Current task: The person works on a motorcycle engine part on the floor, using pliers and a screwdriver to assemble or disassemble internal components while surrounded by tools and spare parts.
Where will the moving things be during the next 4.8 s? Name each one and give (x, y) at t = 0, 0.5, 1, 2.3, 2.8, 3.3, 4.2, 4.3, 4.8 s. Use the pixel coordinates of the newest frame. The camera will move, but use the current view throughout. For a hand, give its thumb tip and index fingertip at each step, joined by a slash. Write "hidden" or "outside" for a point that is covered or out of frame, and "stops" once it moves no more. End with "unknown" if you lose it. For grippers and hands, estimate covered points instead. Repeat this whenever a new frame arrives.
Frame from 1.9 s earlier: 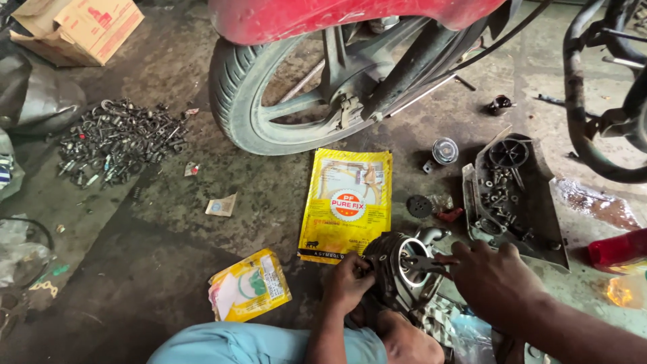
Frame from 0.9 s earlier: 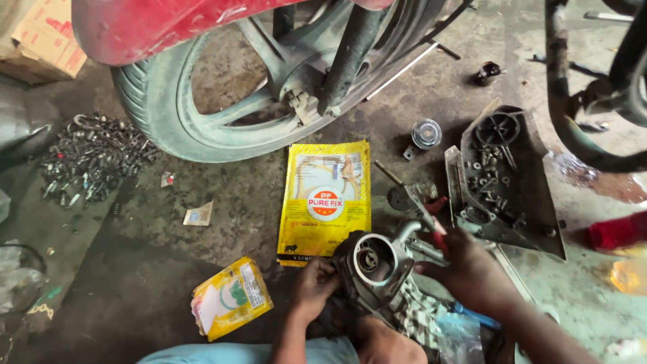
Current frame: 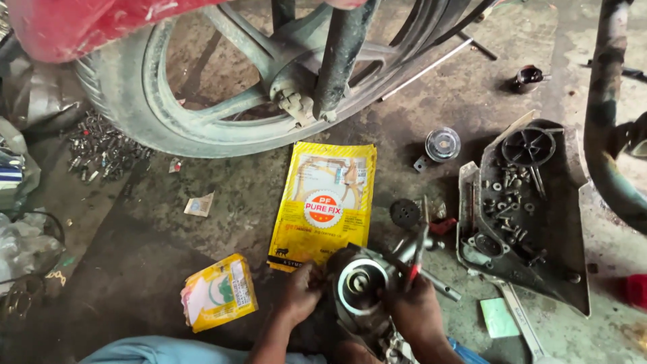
metal engine cylinder head: (362, 290) (355, 280) stops
red-handled pliers: (420, 249) (407, 244) (404, 243) (403, 242) (400, 246) (402, 244) (401, 243) (403, 239) (403, 265)
right hand: (380, 289)/(388, 270) (372, 284)/(383, 263) (371, 285)/(384, 270) (370, 282)/(390, 261) (370, 282)/(389, 258) (371, 282)/(390, 257) (378, 278)/(392, 253) (382, 280)/(396, 254) (456, 312)/(416, 262)

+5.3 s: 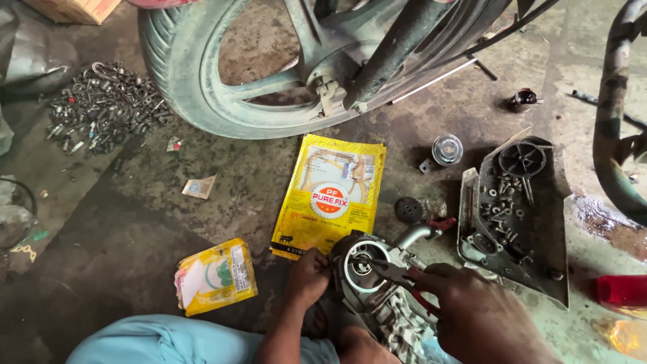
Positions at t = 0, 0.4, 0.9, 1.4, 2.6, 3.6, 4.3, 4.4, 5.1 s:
red-handled pliers: (402, 277) (393, 278) (384, 283) (370, 286) (352, 281) (363, 280) (387, 290) (389, 287) (382, 277)
right hand: (456, 309)/(409, 277) (448, 309)/(408, 280) (428, 311)/(393, 277) (413, 315)/(406, 307) (390, 303)/(387, 288) (395, 309)/(382, 280) (422, 334)/(396, 294) (415, 332)/(395, 297) (401, 313)/(388, 275)

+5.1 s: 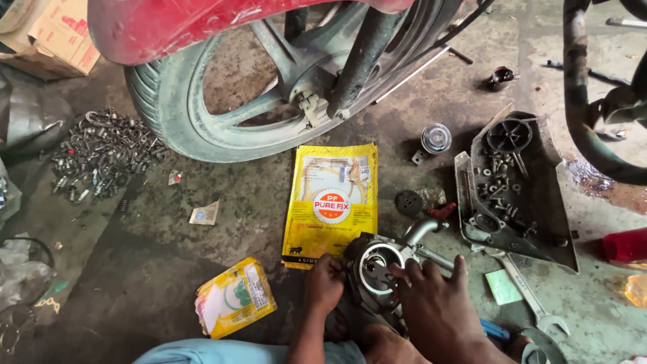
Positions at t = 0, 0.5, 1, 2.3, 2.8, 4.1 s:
metal engine cylinder head: (377, 271) (380, 277) (375, 282) (339, 303) (369, 287) (379, 251)
red-handled pliers: (390, 276) (395, 284) (403, 289) (489, 276) (487, 288) (487, 288)
left hand: (342, 273)/(336, 269) (346, 274)/(340, 269) (350, 276)/(344, 270) (345, 276)/(342, 272) (349, 277)/(344, 270) (357, 221)/(352, 204)
right hand: (415, 307)/(397, 272) (416, 318)/(409, 286) (424, 327)/(404, 304) (474, 311)/(478, 291) (407, 291)/(406, 306) (415, 258)/(393, 267)

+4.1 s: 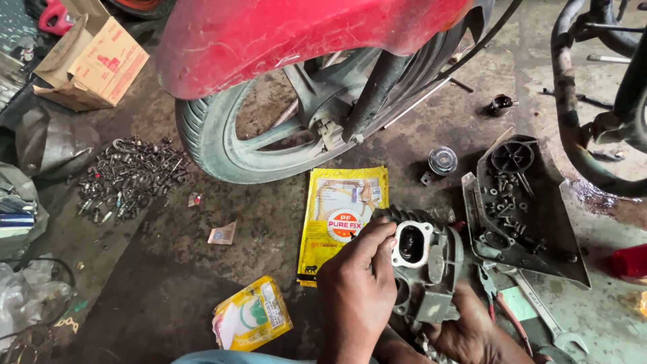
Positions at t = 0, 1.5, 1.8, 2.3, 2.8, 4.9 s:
metal engine cylinder head: (423, 263) (404, 280) (385, 278) stops
striped cloth rag: (429, 349) (437, 334) (510, 294) (509, 240) (462, 260) hidden
left hand: (390, 238)/(386, 222) (401, 295)/(382, 247) (488, 276)/(487, 271) (508, 213)/(491, 213) (448, 232)/(442, 227) (307, 234)/(316, 217)
right hand: (437, 277)/(415, 286) (462, 349)/(464, 347) (523, 273)/(510, 267) (541, 250)/(551, 238) (530, 230)/(523, 228) (404, 222)/(408, 180)

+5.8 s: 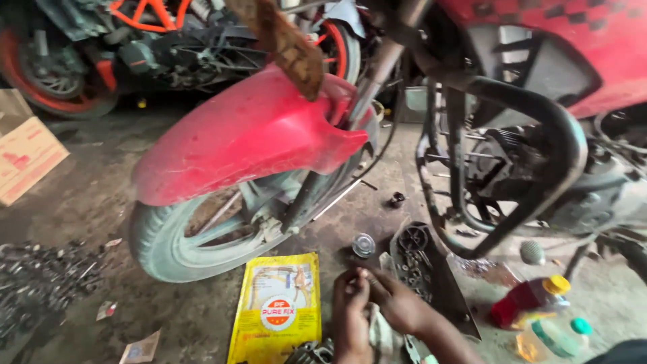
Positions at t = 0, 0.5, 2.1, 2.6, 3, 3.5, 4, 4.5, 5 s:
striped cloth rag: (381, 330) (348, 313) outside hidden hidden hidden hidden hidden hidden
dark metal rocker arm: hidden hidden hidden hidden hidden (388, 263) (351, 260) (331, 258) (341, 260)
small shiny metal rocker piece: hidden hidden hidden hidden hidden hidden (381, 260) (383, 244) (375, 254)
left hand: (358, 281)/(359, 272) (298, 281)/(311, 280) (520, 204)/(536, 214) unknown
right hand: (365, 277)/(353, 263) (369, 325)/(367, 316) outside outside outside (402, 286)/(382, 249) (381, 271)/(369, 248) (391, 248)/(386, 243) (394, 252)/(384, 245)

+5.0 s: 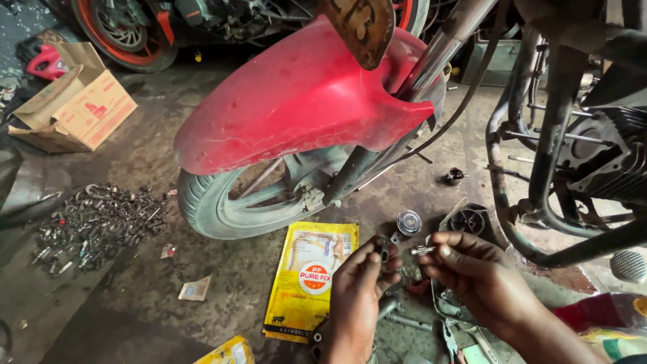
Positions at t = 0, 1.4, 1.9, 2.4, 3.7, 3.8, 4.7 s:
dark metal rocker arm: (383, 251) hidden hidden hidden (398, 278) (395, 281) (378, 262)
small shiny metal rocker piece: (423, 250) hidden hidden hidden (422, 278) (416, 278) hidden
right hand: (446, 251)/(434, 241) (402, 280)/(396, 268) (404, 281)/(395, 270) (398, 267)/(390, 259) (411, 296)/(407, 268) (415, 297)/(404, 270) (401, 290)/(395, 273)

